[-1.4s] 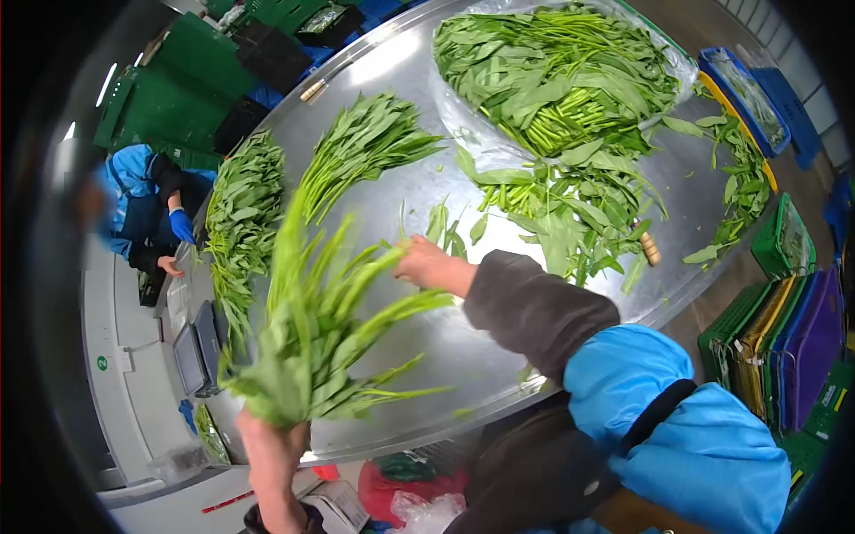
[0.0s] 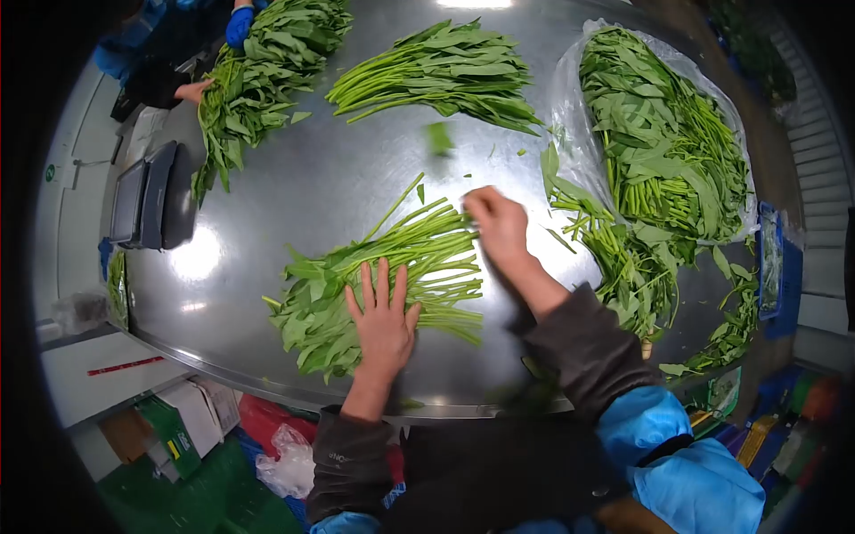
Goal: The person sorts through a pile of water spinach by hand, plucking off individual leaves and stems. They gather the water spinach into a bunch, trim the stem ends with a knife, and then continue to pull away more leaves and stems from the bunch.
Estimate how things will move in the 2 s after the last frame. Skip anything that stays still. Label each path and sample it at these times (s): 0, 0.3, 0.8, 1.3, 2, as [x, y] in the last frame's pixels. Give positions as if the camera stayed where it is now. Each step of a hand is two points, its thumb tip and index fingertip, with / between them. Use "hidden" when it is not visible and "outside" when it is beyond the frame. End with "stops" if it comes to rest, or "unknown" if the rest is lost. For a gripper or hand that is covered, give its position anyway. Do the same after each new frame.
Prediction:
single water spinach stalk: [457, 214] [506, 198] [428, 335] [396, 384] hidden
water spinach leaf with thin stem: [438, 140] [538, 125] [486, 213] hidden hidden
left hand: [417, 307]/[401, 268] [416, 311]/[398, 271] [415, 313]/[447, 289] [418, 363]/[431, 349] [418, 378]/[422, 349]
right hand: [469, 200]/[468, 200] [536, 186]/[530, 190] [457, 304]/[454, 301] [395, 212]/[394, 190] [443, 379]/[448, 340]

